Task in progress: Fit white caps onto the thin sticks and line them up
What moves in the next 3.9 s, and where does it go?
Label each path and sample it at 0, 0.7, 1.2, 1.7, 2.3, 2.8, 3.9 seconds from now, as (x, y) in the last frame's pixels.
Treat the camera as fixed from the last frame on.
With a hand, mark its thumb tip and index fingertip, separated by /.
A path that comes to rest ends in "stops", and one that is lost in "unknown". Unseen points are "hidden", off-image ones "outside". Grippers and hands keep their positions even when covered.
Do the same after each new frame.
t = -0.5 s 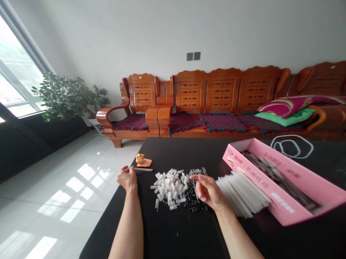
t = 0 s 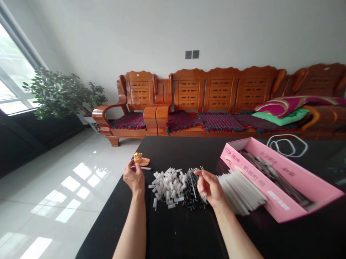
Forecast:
translucent white pen barrel: hidden hidden hidden (210, 191) (214, 193) (209, 170) (210, 168)
left hand: (139, 164)/(137, 161) (160, 166)/(162, 164) (176, 174)/(179, 173) (194, 184)/(192, 185) (189, 180)/(190, 182) (193, 197)/(195, 196) (191, 200)/(194, 199)
right hand: (203, 173)/(196, 172) (220, 195)/(222, 197) (222, 195)/(220, 198) (214, 196)/(215, 204) (215, 195)/(215, 203) (207, 176)/(208, 174) (207, 172)/(209, 171)

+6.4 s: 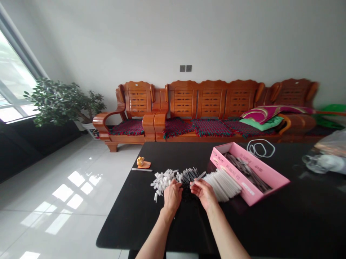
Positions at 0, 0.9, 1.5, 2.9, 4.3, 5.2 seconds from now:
left hand: (182, 188)/(184, 189) (182, 184)/(179, 183) stops
right hand: (195, 181)/(196, 180) (191, 181)/(194, 180) (188, 181)/(191, 180) (188, 182)/(191, 182) stops

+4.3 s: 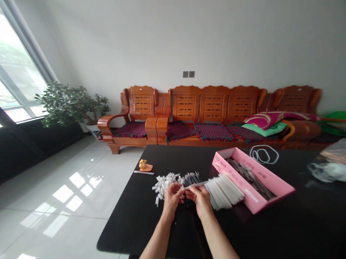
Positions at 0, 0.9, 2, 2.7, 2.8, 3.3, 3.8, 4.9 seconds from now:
translucent white pen barrel: (196, 185) (195, 186) (196, 187) (195, 188) (195, 188) (189, 190) (185, 195) (179, 194)
left hand: (184, 187)/(183, 189) (183, 187)/(182, 190) (180, 187)/(180, 190) (173, 186)/(171, 185) (172, 186)/(172, 187) (172, 177)/(172, 175) (169, 177)/(168, 176) (173, 176)/(172, 181)
right hand: (189, 185)/(192, 186) (189, 186)/(191, 187) (190, 188)/(192, 188) (190, 189)/(191, 190) (190, 190)/(191, 191) (187, 189)/(184, 192) (181, 192)/(179, 200) (181, 188)/(179, 196)

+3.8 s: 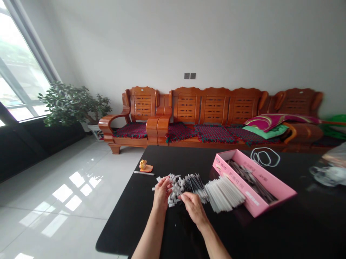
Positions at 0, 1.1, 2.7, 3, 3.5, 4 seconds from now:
translucent white pen barrel: (185, 197) (179, 195) (143, 175) stops
left hand: (170, 178)/(169, 177) (173, 177)/(172, 182) (139, 180)/(138, 177) (142, 183)/(142, 179) (143, 183)/(143, 179) (159, 182)/(158, 179)
right hand: (182, 194)/(179, 202) (182, 189)/(180, 198) (201, 196)/(199, 198) (225, 197)/(225, 196) (226, 197)/(226, 198) (202, 195)/(203, 203)

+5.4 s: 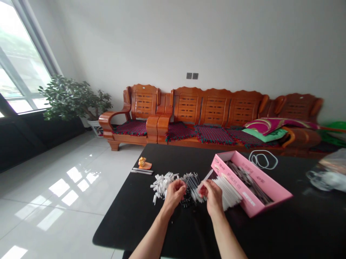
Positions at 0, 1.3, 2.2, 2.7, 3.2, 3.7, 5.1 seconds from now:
translucent white pen barrel: (205, 179) (191, 185) (203, 187) (199, 187) stops
left hand: (186, 185)/(186, 188) (178, 177)/(181, 172) (178, 192)/(182, 193) (184, 190)/(180, 189) (186, 191)/(184, 190) (187, 191)/(185, 190) (187, 188)/(185, 194)
right hand: (203, 180)/(204, 183) (187, 187)/(187, 190) (202, 188)/(203, 190) (197, 187)/(197, 189) (197, 185)/(197, 187) stops

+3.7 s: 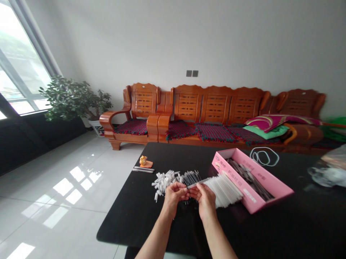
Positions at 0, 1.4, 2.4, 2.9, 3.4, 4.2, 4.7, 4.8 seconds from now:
left hand: (188, 188)/(186, 188) (188, 185)/(186, 192) (189, 187)/(186, 193) (188, 186)/(186, 192) (189, 187)/(186, 195) (188, 194)/(188, 195) (160, 192)/(159, 191) (160, 194)/(159, 191)

